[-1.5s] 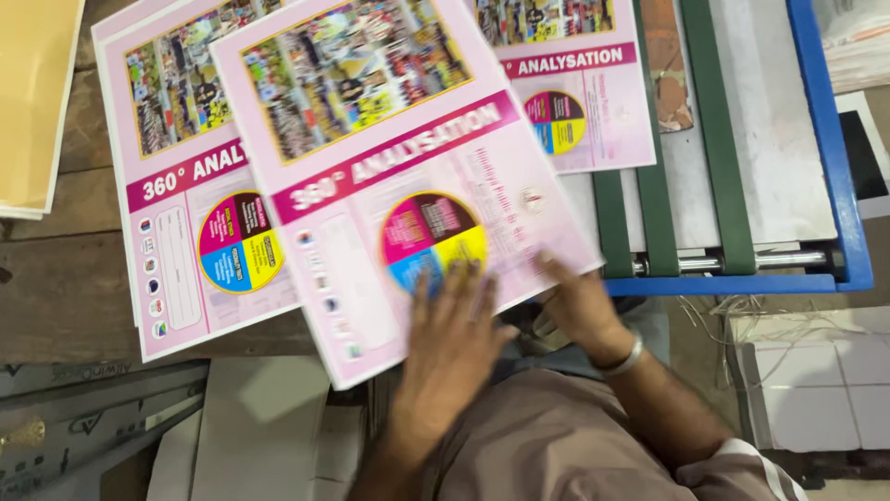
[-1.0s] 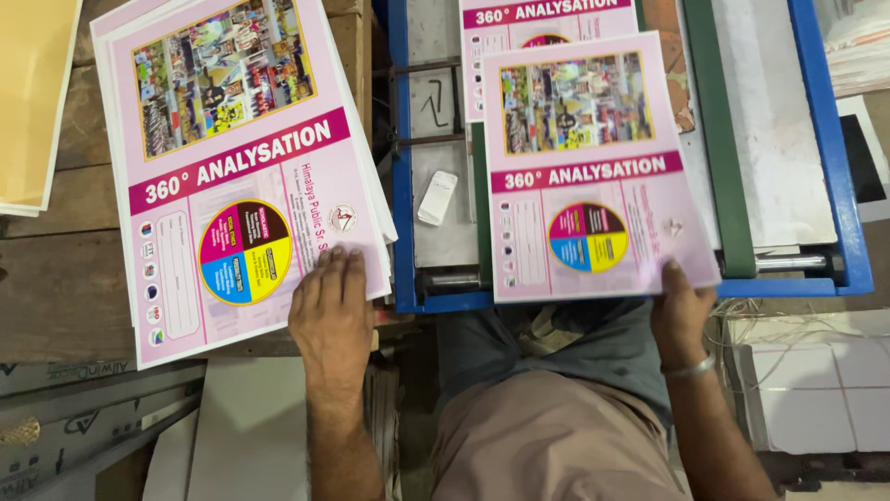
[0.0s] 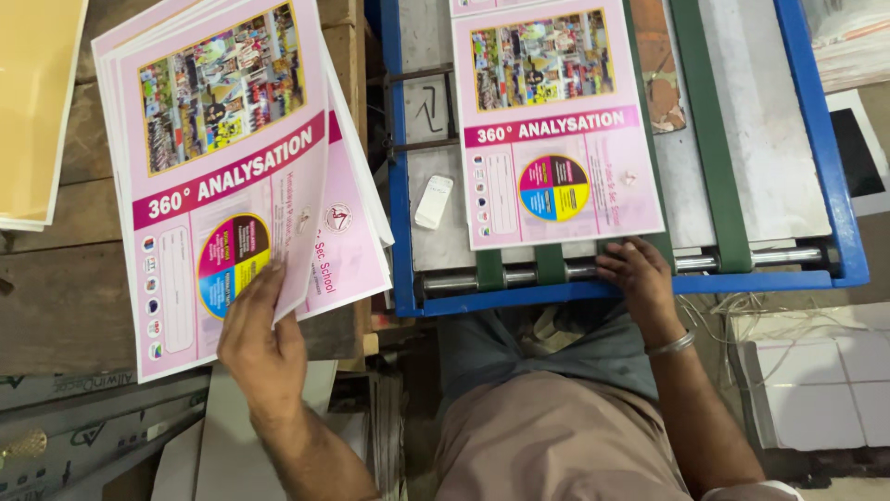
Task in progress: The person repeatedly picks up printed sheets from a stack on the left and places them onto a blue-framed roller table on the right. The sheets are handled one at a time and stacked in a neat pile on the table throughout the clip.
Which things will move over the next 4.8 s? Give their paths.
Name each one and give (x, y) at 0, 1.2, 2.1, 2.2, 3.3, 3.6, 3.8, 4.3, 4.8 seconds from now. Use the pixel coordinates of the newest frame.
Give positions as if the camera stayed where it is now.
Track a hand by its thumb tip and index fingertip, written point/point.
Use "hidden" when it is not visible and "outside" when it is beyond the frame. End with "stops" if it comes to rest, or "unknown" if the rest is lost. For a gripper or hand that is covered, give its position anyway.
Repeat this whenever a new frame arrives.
pink printed sheet: (229, 178) (574, 212) (544, 18) (544, 18) (544, 18) (544, 18) (544, 18) hidden hidden
pink printed sheet: (341, 230) (341, 230) (237, 180) (274, 177) (573, 210) (567, 172) (564, 144) (554, 69) (554, 69)
pink printed sheet: hidden hidden (346, 227) (346, 227) (346, 227) (250, 170) (250, 166) (318, 169) (517, 154)
left hand: (281, 297)/(274, 260) (384, 299)/(356, 269) (287, 305)/(278, 272) (375, 301)/(363, 263) (362, 292)/(358, 263) (366, 298)/(361, 263) (374, 307)/(360, 263) (442, 296)/(437, 255) (384, 285)/(363, 248)
right hand: (631, 246)/(625, 237) (657, 311)/(667, 290) (604, 262)/(597, 249) (572, 273)/(559, 252) (652, 308)/(660, 290) (639, 268)/(649, 251) (639, 241)/(637, 231) (556, 288)/(532, 268) (645, 226)/(645, 204)

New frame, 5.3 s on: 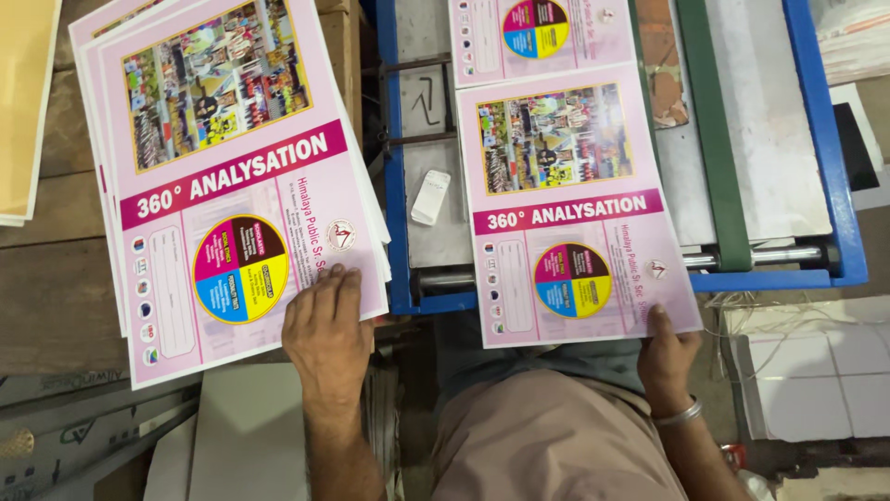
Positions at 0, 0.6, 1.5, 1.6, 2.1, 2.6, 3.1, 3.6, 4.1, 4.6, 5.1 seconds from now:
pink printed sheet: (569, 210) (555, 135) (562, 47) (562, 47) (562, 47) (562, 47) hidden hidden hidden hidden hidden
pink printed sheet: (234, 175) (231, 176) (454, 171) (508, 153) (567, 201) (554, 137) (522, 14) (522, 14) (522, 14) (522, 14) hidden
pink printed sheet: hidden hidden (215, 177) (215, 177) (215, 177) (227, 181) (351, 177) (571, 138) (563, 202) (552, 133) (535, 10)
pink printed sheet: hidden hidden hidden hidden hidden hidden (225, 167) (225, 167) (225, 167) (228, 177) (316, 174)
left hand: (361, 299)/(352, 270) (342, 309)/(331, 272) (406, 304)/(376, 262) (371, 296)/(346, 253) (357, 301)/(349, 272) (351, 306)/(344, 273) (494, 316)/(481, 267) (359, 287)/(347, 245) (358, 296)/(348, 267) (362, 308)/(345, 268) (462, 307)/(457, 261)
right hand: (657, 307)/(661, 288) (641, 234)/(630, 236) (609, 231)/(604, 211) (642, 225)/(642, 205) (658, 296)/(662, 280) (636, 230)/(629, 225) (515, 302)/(498, 263) (652, 228)/(661, 206) (643, 302)/(651, 283) (628, 232)/(620, 231) (525, 300)/(497, 275)

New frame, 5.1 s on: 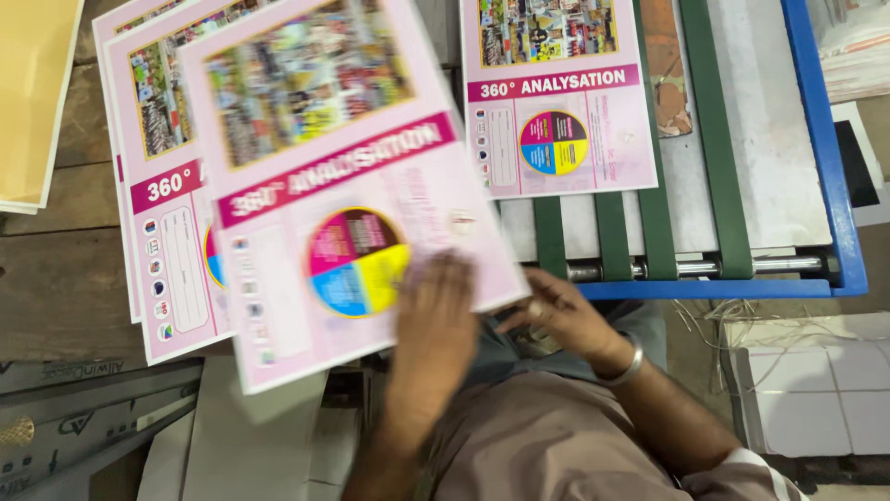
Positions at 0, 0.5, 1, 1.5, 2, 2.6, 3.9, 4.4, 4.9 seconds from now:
pink printed sheet: (338, 170) (541, 144) (573, 205) (563, 145) (543, 99) (543, 99) hidden hidden hidden
pink printed sheet: (167, 188) (167, 188) (167, 188) (252, 171) (416, 165) (599, 208) (602, 81) stops
pink printed sheet: hidden hidden hidden hidden (218, 205) (218, 205) (267, 161) (460, 141) (593, 182)
left hand: (470, 308)/(466, 263) (366, 284)/(354, 241) (366, 290)/(361, 259) (328, 303)/(325, 262) (547, 354)/(533, 303) (487, 356)/(474, 330) (328, 296)/(328, 262) (487, 310)/(466, 265) (381, 294)/(377, 263)
right hand: (531, 303)/(504, 279) (657, 226)/(659, 211) (658, 305)/(659, 293) (636, 242)/(628, 237) (561, 275)/(551, 249) (687, 293)/(707, 262) (611, 241)/(604, 232) (598, 239)/(591, 216) (682, 279)/(691, 256)

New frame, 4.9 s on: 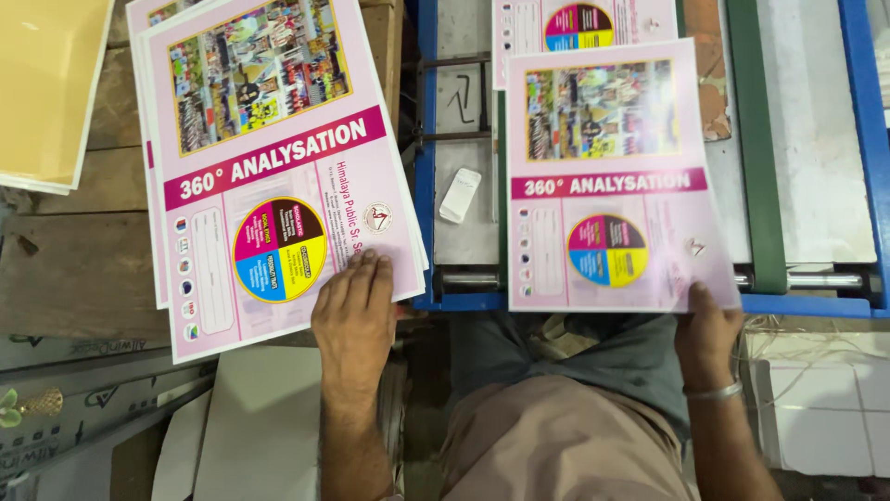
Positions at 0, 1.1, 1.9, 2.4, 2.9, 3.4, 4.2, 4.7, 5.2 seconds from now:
pink printed sheet: (608, 182) (577, 9) (577, 9) (577, 9) hidden hidden hidden hidden hidden
pink printed sheet: (275, 157) (270, 159) (602, 144) (595, 161) (609, 65) (609, 65) (609, 65) (609, 65) hidden
pink printed sheet: hidden (363, 232) (363, 232) (278, 161) (265, 156) (433, 136) (588, 193) (587, 124) (568, 49)
pink printed sheet: hidden hidden hidden hidden (250, 149) (250, 149) (250, 149) (273, 156) (236, 162)
left hand: (387, 288)/(383, 257) (302, 275)/(294, 245) (378, 298)/(377, 253) (379, 298)/(366, 256) (327, 286)/(323, 245) (509, 315)/(478, 258) (373, 279)/(360, 248) (368, 300)/(363, 258) (279, 288)/(270, 250)
right hand: (696, 285)/(707, 262) (602, 254)/(588, 242) (699, 239)/(707, 220) (678, 267)/(684, 253) (628, 246)/(618, 238) (569, 255)/(553, 239) (676, 298)/(678, 285) (659, 229)/(652, 223) (569, 252)/(555, 238)

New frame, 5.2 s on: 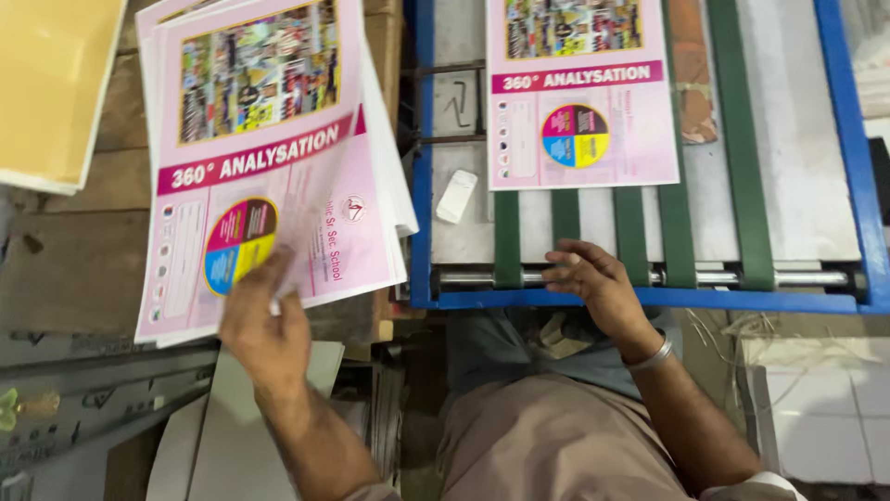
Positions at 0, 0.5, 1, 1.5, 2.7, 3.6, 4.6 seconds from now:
pink printed sheet: (254, 160) (450, 135) (600, 188) (586, 140) (581, 15) hidden hidden
pink printed sheet: (355, 223) (355, 223) (280, 164) (279, 180) (607, 172) (583, 124) (583, 124)
pink printed sheet: hidden hidden hidden hidden (276, 139) (277, 152) (600, 158)
left hand: (288, 287)/(280, 249) (494, 313)/(472, 265) (386, 291)/(381, 261) (373, 311)/(368, 275) (381, 272)/(377, 248) (326, 301)/(326, 256) (379, 275)/(371, 244)
right hand: (573, 257)/(559, 243) (577, 240)/(576, 217) (682, 288)/(693, 267) (656, 230)/(657, 230) (689, 267)/(701, 245) (638, 249)/(629, 244) (685, 252)/(691, 237)

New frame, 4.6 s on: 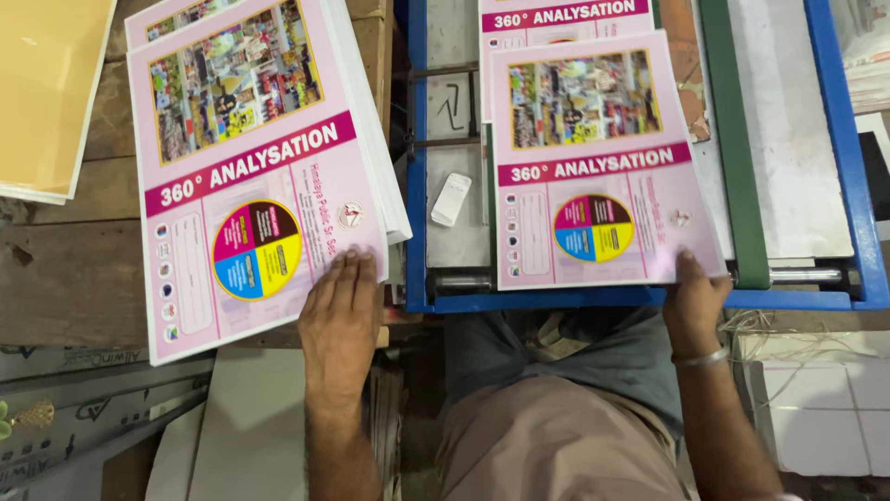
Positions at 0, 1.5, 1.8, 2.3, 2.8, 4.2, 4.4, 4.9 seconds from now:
pink printed sheet: (594, 164) (601, 87) (601, 87) (601, 87) (601, 87) hidden hidden hidden
pink printed sheet: (250, 164) (410, 164) (553, 148) (588, 202) (575, 155) (502, 81) stops
pink printed sheet: hidden (213, 193) (213, 193) (245, 157) (247, 172) (624, 161) (611, 205) (590, 136)
pink printed sheet: hidden hidden hidden hidden hidden (258, 133) (268, 133) (269, 159)
left hand: (375, 288)/(365, 257) (530, 330)/(511, 279) (381, 306)/(362, 270) (368, 284)/(345, 257) (365, 297)/(349, 267) (381, 261)/(359, 224) (363, 251)/(355, 226) (366, 280)/(368, 264)
right hand: (683, 252)/(688, 237) (550, 273)/(538, 244) (672, 235)/(678, 213) (671, 302)/(680, 285) (647, 249)/(643, 239) (699, 261)/(718, 234) (691, 304)/(708, 281) (662, 225)/(676, 215)

